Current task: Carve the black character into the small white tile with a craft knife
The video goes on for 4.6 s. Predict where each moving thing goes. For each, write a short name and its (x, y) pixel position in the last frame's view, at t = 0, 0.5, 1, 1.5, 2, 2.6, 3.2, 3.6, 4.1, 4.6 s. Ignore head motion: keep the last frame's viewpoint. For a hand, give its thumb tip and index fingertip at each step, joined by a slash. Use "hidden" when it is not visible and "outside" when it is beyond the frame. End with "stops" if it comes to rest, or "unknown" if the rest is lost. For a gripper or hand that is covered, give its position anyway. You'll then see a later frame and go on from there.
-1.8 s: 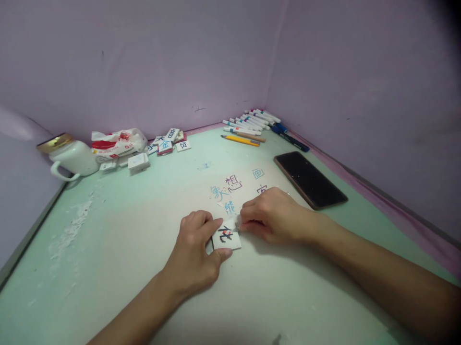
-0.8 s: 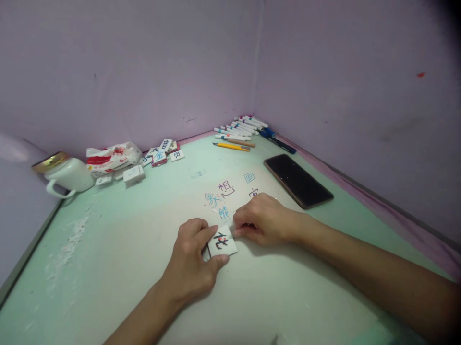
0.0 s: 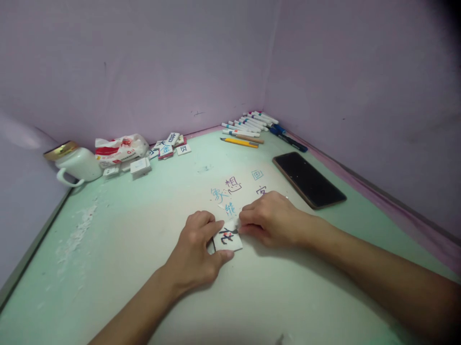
small white tile with black character 化: (228, 238) (227, 239) (228, 239) (228, 240) (229, 247) (231, 249) (231, 250) (231, 251) (229, 246) (230, 247)
silver craft knife: (242, 228) (244, 229) (243, 233) (242, 230) (247, 225) (243, 236) (245, 243) (246, 244) (247, 226) (252, 232)
left hand: (229, 248)/(228, 233) (228, 249)/(228, 228) (228, 249)/(228, 232) (233, 260)/(230, 224) (239, 267)/(221, 234) (230, 263)/(225, 242) (235, 261)/(225, 247) (236, 260)/(226, 246) (225, 263)/(229, 229) (221, 261)/(229, 231)
right hand: (243, 227)/(252, 231) (244, 231)/(251, 234) (245, 231)/(253, 236) (242, 229)/(251, 232) (249, 220)/(260, 226) (243, 231)/(257, 242) (257, 243)/(257, 254) (255, 246)/(259, 257) (248, 223)/(253, 227) (253, 233)/(252, 235)

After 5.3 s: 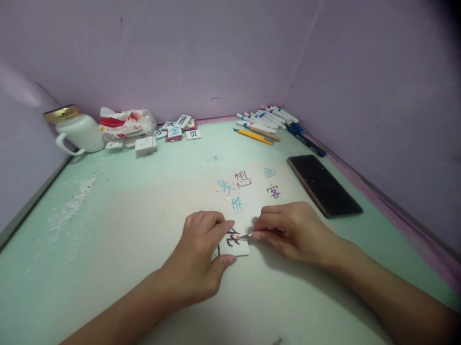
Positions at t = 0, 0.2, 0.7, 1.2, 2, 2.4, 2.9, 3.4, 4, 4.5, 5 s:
right hand: (254, 232)/(255, 236) (254, 233)/(257, 237) (255, 233)/(258, 239) (252, 234)/(259, 240) (254, 233)/(256, 234) (254, 233)/(256, 233) (256, 227)/(259, 229) (257, 226)/(259, 229) (258, 226)/(262, 233) (257, 227)/(258, 232) (256, 228)/(266, 239)

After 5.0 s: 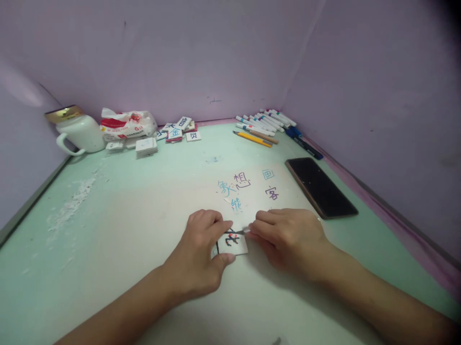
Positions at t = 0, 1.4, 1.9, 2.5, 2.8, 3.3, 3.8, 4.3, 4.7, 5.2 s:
small white tile with black character 化: (232, 241) (233, 241) (234, 242) (234, 241) (234, 242) (234, 242) (233, 242) (234, 250) stops
silver craft knife: (250, 230) (251, 234) (251, 234) (252, 236) (251, 235) (254, 238) (252, 230) (264, 211) (253, 237) (253, 228)
left hand: (227, 252)/(233, 229) (230, 252)/(237, 230) (231, 252)/(237, 231) (231, 252)/(238, 230) (232, 253)/(239, 233) (230, 253)/(240, 231) (236, 256)/(233, 228) (237, 272)/(237, 228) (240, 270)/(232, 237) (213, 236)/(216, 222)
right hand: (255, 228)/(264, 239) (267, 233)/(260, 240) (270, 238)/(262, 244) (259, 238)/(263, 243) (258, 237)/(262, 243) (258, 241)/(261, 247) (250, 231)/(253, 235) (258, 212)/(257, 214) (262, 238)/(257, 244) (265, 227)/(256, 226)

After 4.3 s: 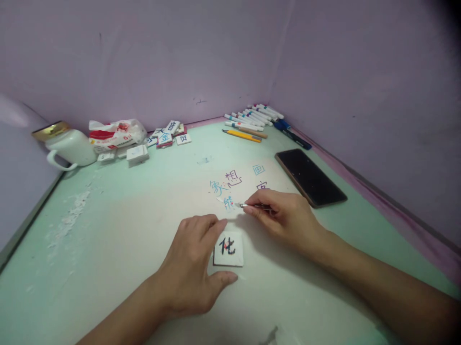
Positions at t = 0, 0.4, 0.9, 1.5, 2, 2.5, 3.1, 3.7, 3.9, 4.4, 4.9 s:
silver craft knife: (254, 207) (246, 233) (243, 225) (250, 201) (244, 219) (251, 229) (250, 233) (248, 234) (249, 235) (248, 236) (249, 239)
left hand: (233, 269)/(229, 226) (235, 266)/(225, 235) (205, 237)/(207, 223) (218, 247)/(213, 228) (211, 254)/(223, 225) (223, 254)/(227, 227) (228, 254)/(229, 227) stops
right hand: (249, 209)/(249, 211) (254, 233)/(250, 239) (254, 222)/(245, 223) (257, 199)/(252, 202) (252, 215)/(242, 219) (257, 227)/(251, 230) (257, 230)/(253, 235) (259, 230)/(260, 241) (260, 232)/(256, 239) (256, 235)/(255, 241) (252, 238)/(256, 241)

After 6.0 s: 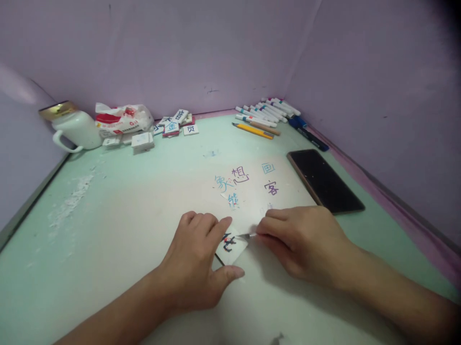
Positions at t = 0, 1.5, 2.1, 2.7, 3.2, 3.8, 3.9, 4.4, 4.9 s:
silver craft knife: (256, 234) (252, 243) (257, 232) (254, 238) (252, 237) (252, 240) (252, 245) (254, 238) (253, 239)
left hand: (241, 269)/(232, 225) (233, 257)/(232, 224) stops
right hand: (262, 234)/(263, 241) (268, 258)/(259, 265) (268, 231)/(263, 237) (262, 236)/(260, 242) (257, 235)/(260, 239) (254, 237)/(258, 241) (254, 240)/(260, 246) (259, 235)/(259, 240) (255, 236)/(256, 241)

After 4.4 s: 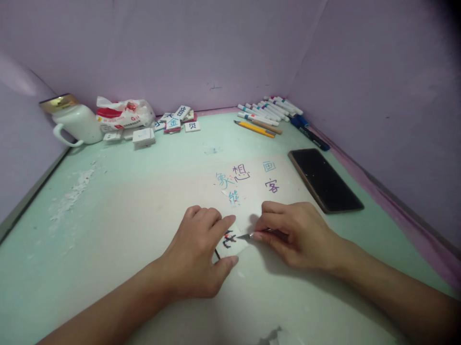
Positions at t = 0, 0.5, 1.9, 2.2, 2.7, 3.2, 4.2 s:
silver craft knife: (254, 235) (253, 235) (265, 223) (260, 227) (256, 221) (251, 226) (252, 235)
left hand: (232, 252)/(237, 222) (232, 253)/(237, 222) (232, 248)/(233, 216) (245, 266)/(235, 220) (240, 266)/(228, 226) (235, 264)/(230, 222) (244, 267)/(224, 232)
right hand: (259, 232)/(259, 236) (255, 233)/(256, 237) (243, 239)/(247, 243) (247, 235)/(245, 227) (266, 224)/(249, 221) (271, 227)/(247, 221) (259, 233)/(255, 238)

